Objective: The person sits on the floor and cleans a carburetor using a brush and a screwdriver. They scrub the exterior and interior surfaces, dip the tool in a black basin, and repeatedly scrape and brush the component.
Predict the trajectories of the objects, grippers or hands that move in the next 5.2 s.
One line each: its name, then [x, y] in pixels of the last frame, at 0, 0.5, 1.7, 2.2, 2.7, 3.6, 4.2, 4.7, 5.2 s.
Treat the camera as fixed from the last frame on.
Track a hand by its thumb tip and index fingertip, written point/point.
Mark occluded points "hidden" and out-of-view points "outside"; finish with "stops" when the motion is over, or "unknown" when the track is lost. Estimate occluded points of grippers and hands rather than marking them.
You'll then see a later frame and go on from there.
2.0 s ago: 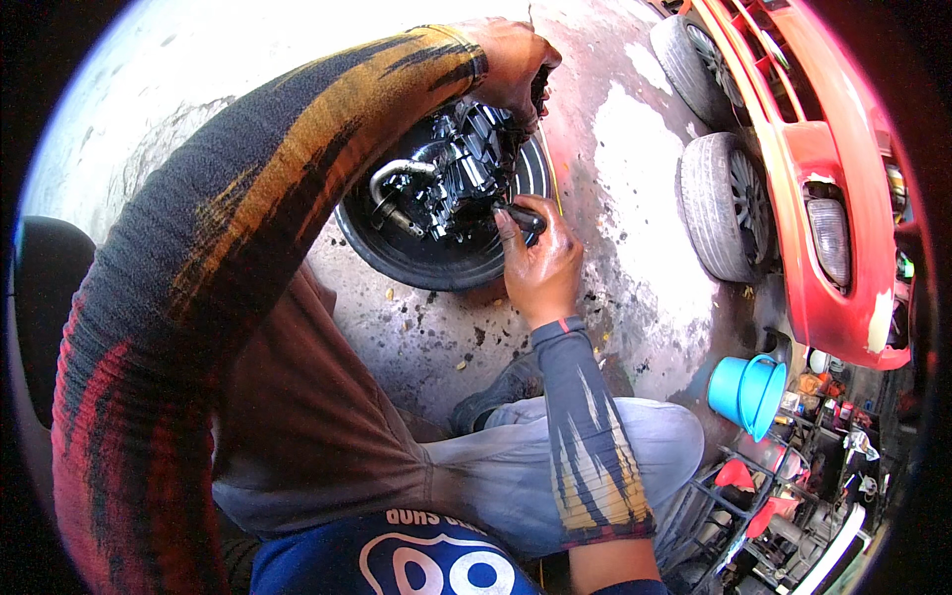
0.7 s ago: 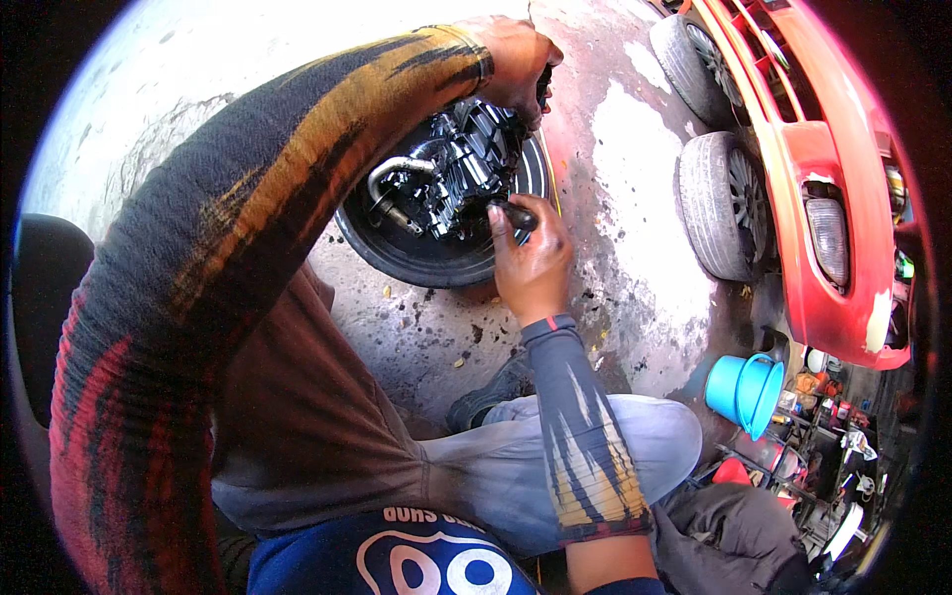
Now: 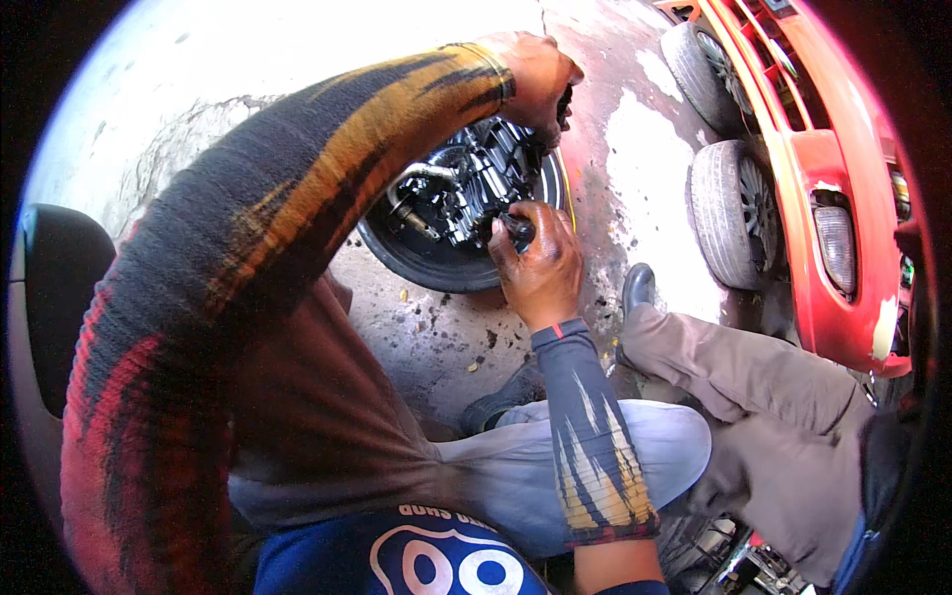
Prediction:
black oily engine part: [491, 171] [479, 168] [478, 161] [483, 170] [476, 201] [467, 169] [478, 160] stops
black-handled screwdriver: [510, 225] [499, 252] [503, 240] [510, 246] [532, 237] [530, 241] [504, 229] [492, 236] [496, 230]
left hand: [544, 131]/[552, 92] [511, 134]/[523, 86] [518, 133]/[526, 69] [522, 136]/[512, 91] [523, 142]/[502, 99] [494, 139]/[512, 70] [500, 126]/[526, 59] [504, 132]/[537, 63] [513, 138]/[544, 68]
right hand: [497, 225]/[517, 214] [489, 254]/[501, 231] [491, 244]/[506, 226] [502, 245]/[517, 228] [524, 241]/[533, 228] [520, 249]/[535, 228] [497, 242]/[514, 222] [484, 239]/[503, 223] [479, 233]/[499, 223]

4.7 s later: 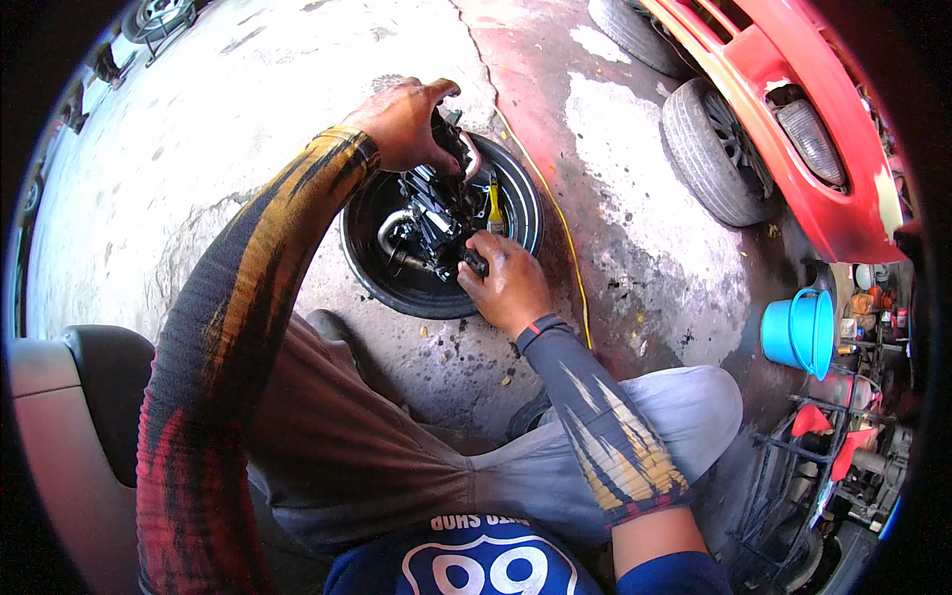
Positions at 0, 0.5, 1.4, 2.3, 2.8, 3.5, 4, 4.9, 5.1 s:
black oily engine part: [437, 196] [442, 197] [454, 203] [446, 206] [465, 207] [424, 193] [447, 183] [438, 191] [441, 189]
black-handled screwdriver: [470, 257] [472, 251] [508, 226] [509, 239] [546, 220] [549, 223] [535, 241] [481, 270] [461, 280]
left hand: [448, 163]/[454, 89] [457, 165]/[461, 91] [481, 166]/[466, 104] [456, 136]/[418, 122] [471, 181]/[439, 119] [425, 120]/[387, 133] [450, 91]/[426, 99] [421, 101]/[389, 115] [431, 102]/[400, 113]
right hand: [464, 262]/[475, 243] [458, 258]/[473, 243] [495, 227]/[512, 219] [502, 249]/[514, 230] [551, 210]/[556, 210] [579, 208]/[576, 208] [556, 231]/[553, 227] [474, 279]/[486, 262] [454, 299]/[464, 273]

